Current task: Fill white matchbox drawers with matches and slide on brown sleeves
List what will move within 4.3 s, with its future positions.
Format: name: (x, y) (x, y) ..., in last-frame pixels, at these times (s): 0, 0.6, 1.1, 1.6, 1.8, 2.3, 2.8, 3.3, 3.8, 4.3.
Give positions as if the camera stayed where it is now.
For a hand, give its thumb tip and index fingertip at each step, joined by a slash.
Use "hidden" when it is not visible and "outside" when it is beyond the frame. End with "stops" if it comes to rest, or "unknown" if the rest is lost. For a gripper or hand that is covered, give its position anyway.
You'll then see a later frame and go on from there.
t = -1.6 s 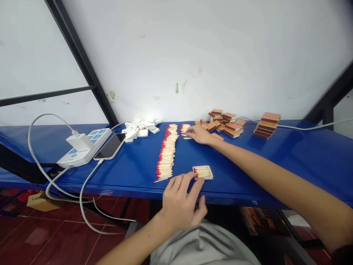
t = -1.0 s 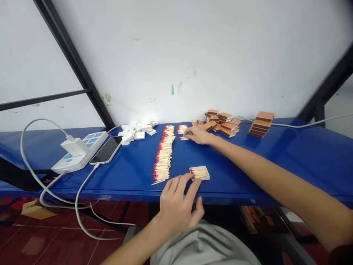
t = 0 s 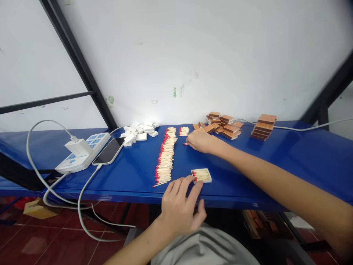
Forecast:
few red-tipped matches: (188, 144) (196, 152) (199, 155) (201, 154) (199, 159) (201, 174) stops
right hand: (189, 142)/(191, 144) (200, 151)/(200, 152) (202, 155)/(203, 155) (204, 156)/(206, 156) (202, 161)/(205, 163) (205, 176)/(205, 178) (204, 178)/(206, 178) (203, 176)/(203, 176) stops

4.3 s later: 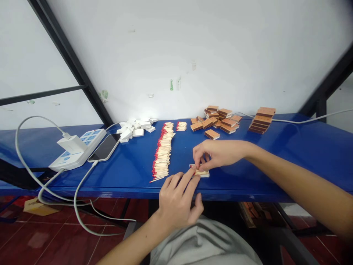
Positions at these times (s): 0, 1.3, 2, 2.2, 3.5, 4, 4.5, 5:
brown matchbox sleeve: (212, 135) (212, 135) (212, 135) (212, 135) (205, 145) (213, 168) stops
left hand: (197, 195)/(200, 176) (198, 195)/(200, 177) (198, 195)/(200, 176) (198, 195)/(201, 176) (200, 196)/(198, 168) (200, 197)/(198, 168) stops
right hand: (200, 172)/(199, 172) (197, 167)/(197, 168) (200, 170)/(198, 170) (199, 169)/(197, 169) (210, 151)/(206, 147) (222, 176)/(210, 163) (223, 172)/(212, 162) (221, 174)/(209, 164)

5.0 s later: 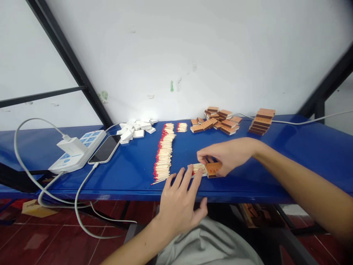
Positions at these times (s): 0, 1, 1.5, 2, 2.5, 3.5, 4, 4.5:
white matchbox drawer with matches: (199, 170) (199, 172) (196, 171) (191, 171) hidden hidden hidden hidden
brown matchbox sleeve: (213, 169) (213, 169) (212, 169) (204, 171) (195, 171) (207, 144) (270, 111) (267, 114)
left hand: (203, 198)/(202, 170) (202, 199)/(199, 172) (200, 198)/(200, 174) (198, 197)/(196, 175) (198, 198)/(197, 177) (199, 197)/(202, 181) stops
right hand: (222, 176)/(210, 166) (218, 176)/(206, 168) (215, 174)/(205, 167) (206, 177)/(198, 169) (197, 178)/(192, 169) (209, 152)/(205, 149) (264, 114)/(265, 113) (264, 119)/(263, 119)

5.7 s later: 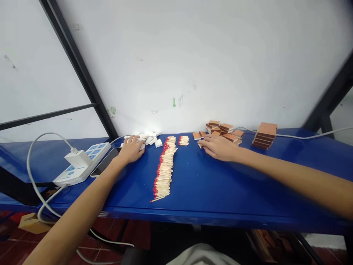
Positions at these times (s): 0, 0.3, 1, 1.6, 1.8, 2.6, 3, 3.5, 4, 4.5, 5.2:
empty white matchbox drawer: hidden hidden (157, 145) (206, 203) stops
small pile of red-tipped matches: (184, 141) (184, 141) (182, 142) (185, 150) (187, 153) stops
left hand: (144, 149)/(144, 144) (142, 152)/(145, 145) (162, 153)/(160, 144) (200, 215)/(204, 203) (203, 214)/(206, 196) (206, 223)/(206, 201) (205, 220)/(205, 200) (205, 217)/(205, 200) (203, 217)/(205, 201) (203, 220)/(205, 202) (202, 221)/(205, 203)
right hand: (204, 148)/(199, 146) (189, 149)/(183, 135) (180, 148)/(176, 142) (182, 156)/(179, 148) (181, 146)/(180, 138) (187, 145)/(184, 148) (194, 154)/(193, 155) (189, 161)/(190, 158) (193, 160)/(191, 161) (193, 161)/(191, 162) (193, 158)/(190, 157)

